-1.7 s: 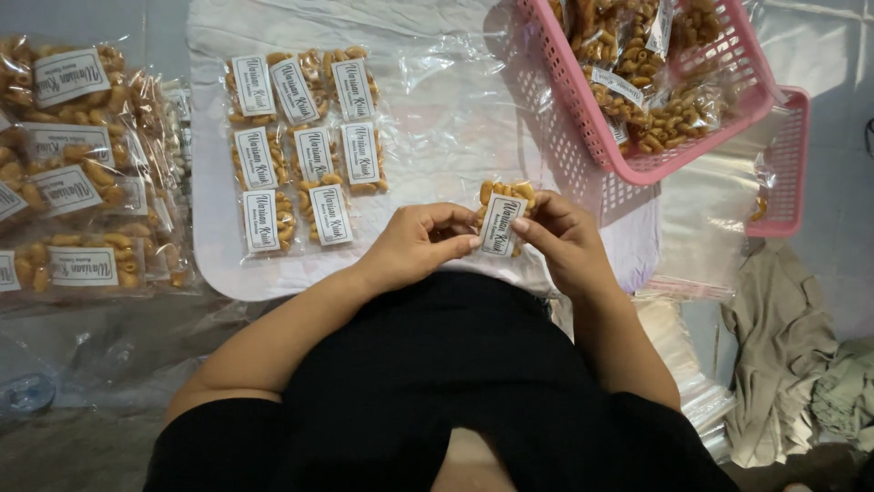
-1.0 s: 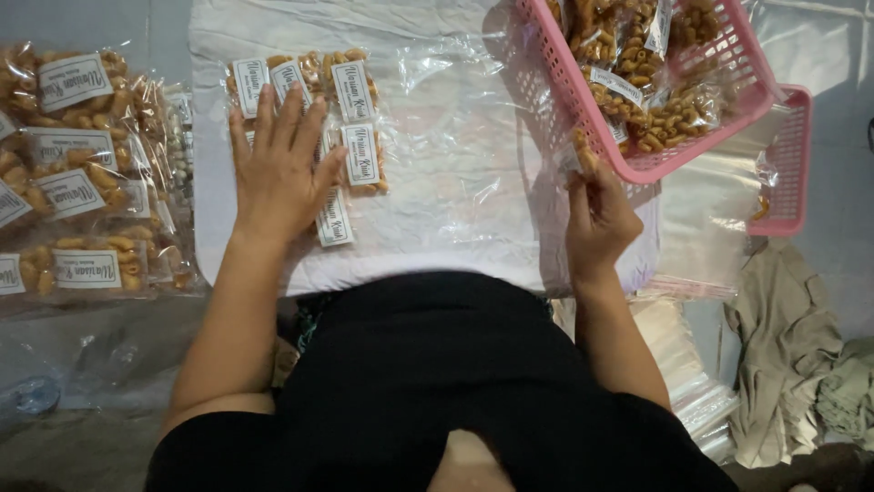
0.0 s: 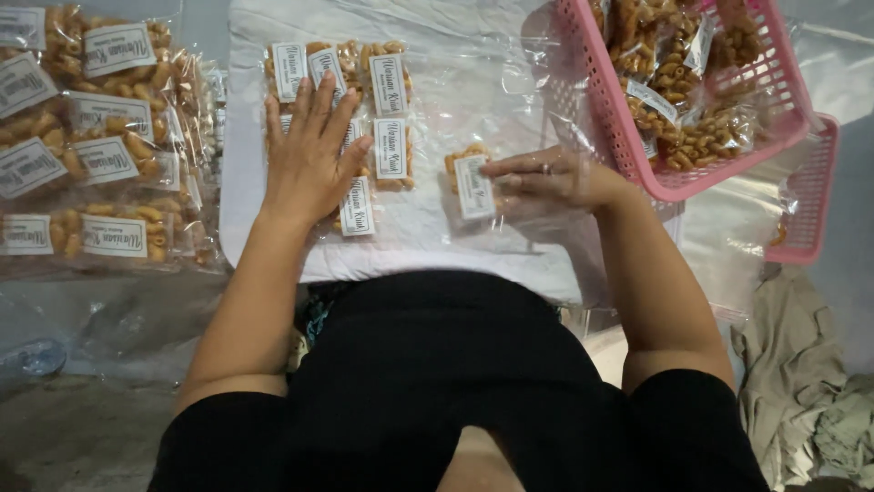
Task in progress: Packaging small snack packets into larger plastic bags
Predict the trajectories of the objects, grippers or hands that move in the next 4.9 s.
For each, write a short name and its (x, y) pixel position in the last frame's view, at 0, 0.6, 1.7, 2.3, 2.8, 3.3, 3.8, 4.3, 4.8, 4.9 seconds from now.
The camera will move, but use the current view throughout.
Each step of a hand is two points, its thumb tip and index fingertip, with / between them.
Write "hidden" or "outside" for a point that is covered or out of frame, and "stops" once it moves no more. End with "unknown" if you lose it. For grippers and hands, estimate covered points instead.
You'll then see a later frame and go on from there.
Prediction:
small labeled snack packet: (471, 183) (413, 200) (396, 219) stops
left hand: (368, 139)/(353, 93) (368, 141)/(353, 92) (416, 198)/(405, 138) (410, 198)/(397, 130) (413, 209)/(397, 135) (412, 216)/(399, 143) (450, 180)/(416, 102) (446, 173)/(416, 98) (447, 162)/(419, 88) (448, 163)/(420, 89)
right hand: (516, 184)/(492, 175) (476, 210)/(430, 188) (442, 223)/(430, 226) (442, 218)/(411, 213) (435, 192)/(408, 179) (432, 187)/(401, 155) (432, 195)/(411, 163) (553, 216)/(529, 199) (743, 108)/(744, 85) (741, 80)/(747, 60)

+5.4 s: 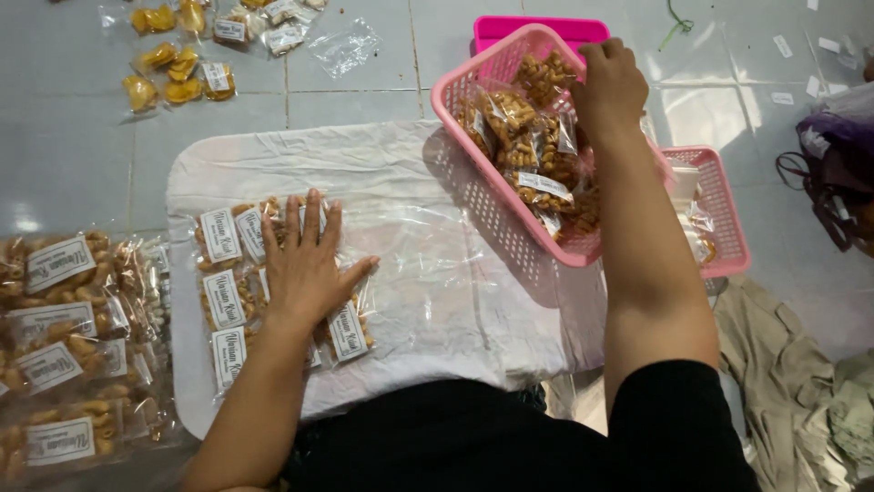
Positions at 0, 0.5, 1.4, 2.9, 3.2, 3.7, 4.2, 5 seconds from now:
small labeled snack packet: hidden (588, 61) (454, 235) (431, 312) (453, 350) (521, 333) (499, 270) (377, 210)
large clear plastic bag: (339, 279) (339, 279) (339, 279) (339, 279) (339, 279) (330, 266) (333, 265) (322, 271)
left hand: (375, 261)/(333, 205) (373, 255)/(333, 202) (403, 260)/(411, 235) (418, 312)/(411, 253) (440, 358)/(465, 267) (469, 276)/(494, 258) (470, 265)/(471, 268) (481, 281)/(475, 287)
right hand: (577, 83)/(584, 50) (600, 78)/(616, 69) (467, 256)/(482, 231) (454, 291)/(459, 264) (463, 357)/(463, 334) (550, 344)/(549, 319) (524, 283)/(517, 272) (420, 222)/(403, 208)

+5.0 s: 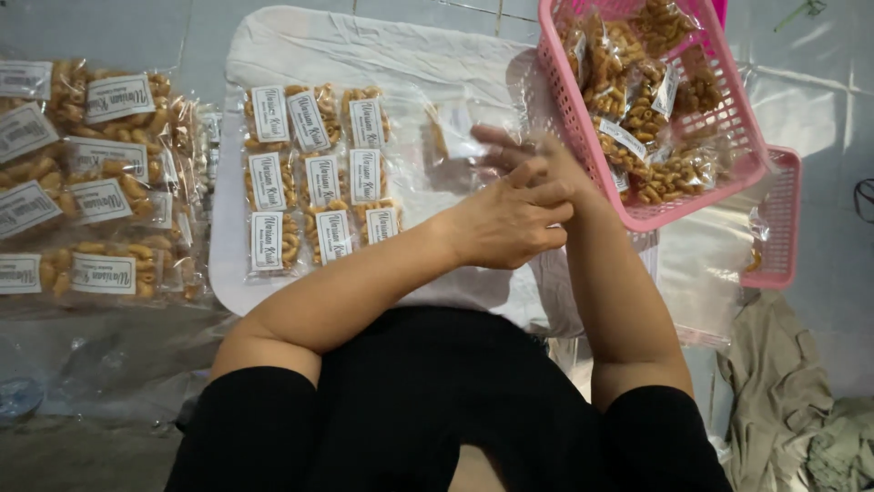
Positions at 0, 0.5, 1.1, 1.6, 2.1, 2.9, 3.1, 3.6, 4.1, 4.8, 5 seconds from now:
small labeled snack packet: (451, 133) (410, 115) stops
small labeled snack packet: hidden hidden hidden (619, 57) (619, 57) (620, 58) (671, 39) (696, 47) (679, 53) (653, 61) (653, 61)
small labeled snack packet: hidden hidden hidden hidden hidden hidden hidden hidden (601, 40) (532, 182) (509, 185)
left hand: (551, 229)/(544, 233) (554, 232)/(559, 233) (416, 146)/(405, 93) (421, 167)/(412, 112) (418, 168)/(409, 106) (420, 173)/(410, 108) (421, 173)/(411, 109) (413, 144)/(396, 84) (425, 157)/(416, 94) (506, 180)/(512, 156) (502, 191)/(494, 168)
right hand: (492, 157)/(476, 138) (465, 160)/(441, 144) (423, 155)/(418, 168) (459, 188)/(451, 165) (703, 192)/(686, 185) (628, 87)/(636, 44) (677, 62)/(686, 32) (714, 81)/(710, 56) (610, 63)/(626, 27) (562, 203)/(565, 167) (531, 213)/(569, 168)

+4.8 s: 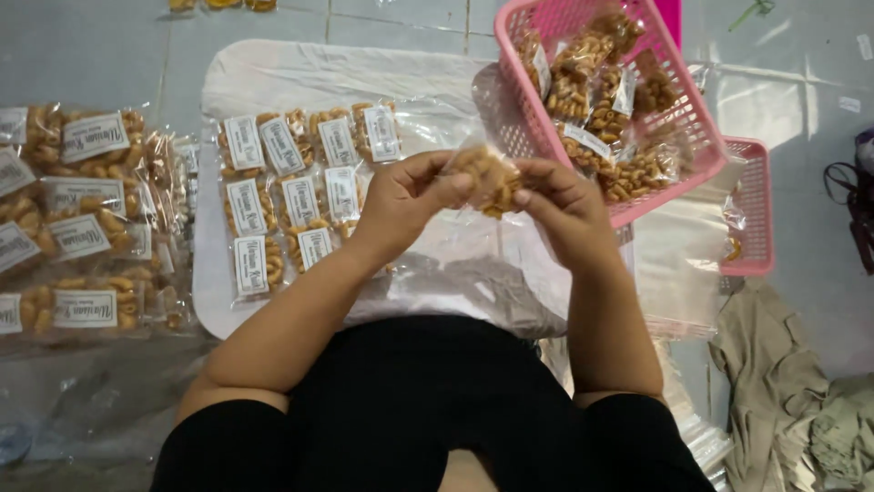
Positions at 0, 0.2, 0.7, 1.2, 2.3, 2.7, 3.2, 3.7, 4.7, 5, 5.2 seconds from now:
small labeled snack packet: (486, 179) (465, 184) (482, 206) (479, 207) (510, 277) (576, 226) (574, 221) (531, 183) (403, 195) stops
left hand: (459, 179)/(465, 157) (459, 190)/(450, 170) (463, 207)/(446, 161) (473, 222)/(461, 191) (493, 281)/(501, 246) (496, 186)/(525, 184) (496, 191)/(507, 188) (508, 171)/(498, 184) (346, 160)/(348, 125) (382, 226)/(365, 154) (385, 232)/(373, 158)
right hand: (518, 196)/(517, 163) (487, 208)/(514, 161) (485, 222)/(500, 203) (480, 234)/(501, 203) (533, 291)/(538, 266) (588, 238)/(618, 219) (583, 229)/(607, 215) (535, 202)/(538, 195) (443, 208)/(416, 187) (433, 212)/(410, 188) (426, 225)/(409, 200)

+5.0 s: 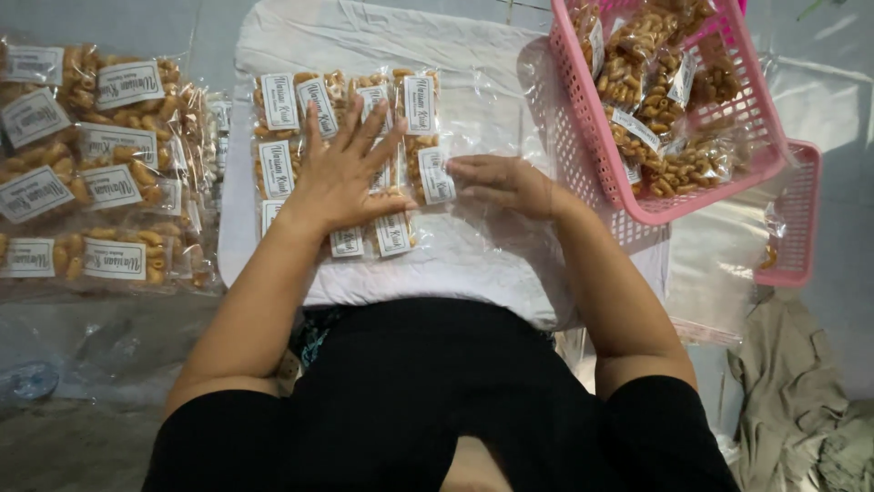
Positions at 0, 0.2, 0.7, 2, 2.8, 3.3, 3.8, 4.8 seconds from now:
small labeled snack packet: hidden hidden hidden (620, 160) (614, 153) (687, 133) hidden hidden
left hand: (413, 204)/(403, 125) (415, 211)/(410, 130) (414, 218)/(417, 138) (437, 227)/(434, 144) (430, 228)/(422, 144) (473, 217)/(471, 131) (469, 208)/(472, 147) (472, 215)/(476, 160)
right hand: (468, 195)/(447, 168) (459, 207)/(443, 179) (445, 208)/(441, 182) (658, 131)/(678, 112) (605, 170)/(630, 121) (662, 146)/(707, 103) (629, 146)/(630, 118) (647, 98)/(652, 103)

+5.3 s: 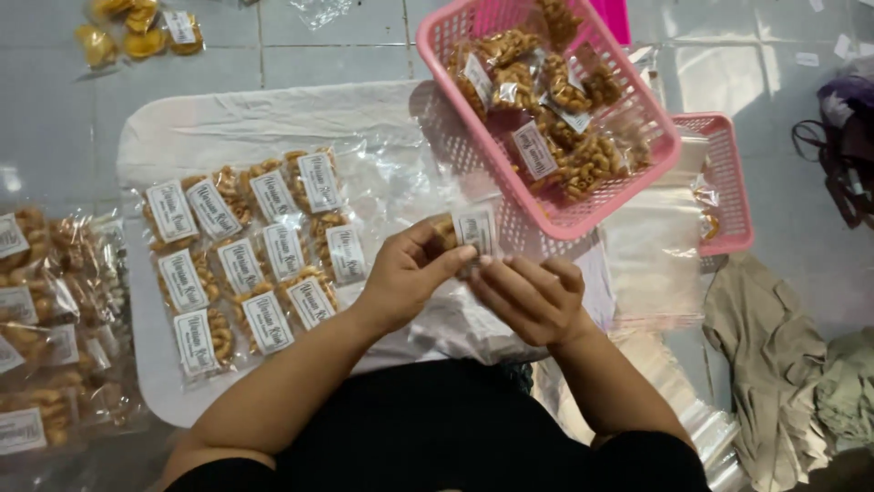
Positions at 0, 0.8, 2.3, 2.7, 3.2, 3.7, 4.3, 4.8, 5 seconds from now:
small labeled snack packet: (468, 234) (437, 295) (500, 236) (456, 252) (392, 290) (366, 299) (357, 302) stops
left hand: (464, 257)/(465, 233) (443, 325)/(427, 283) (466, 231)/(468, 232) (458, 234)/(464, 237) (459, 237)/(472, 241) (377, 229)/(398, 200) (360, 295)/(344, 237) (362, 312)/(345, 237) (364, 311)/(346, 236)
right hand: (478, 285)/(477, 281) (479, 290)/(487, 249) (519, 258)/(511, 241) (476, 256)/(470, 245) (442, 260)/(419, 238) (416, 285)/(387, 281) (414, 291)/(384, 293) (412, 297)/(379, 295) (417, 309)/(382, 307)

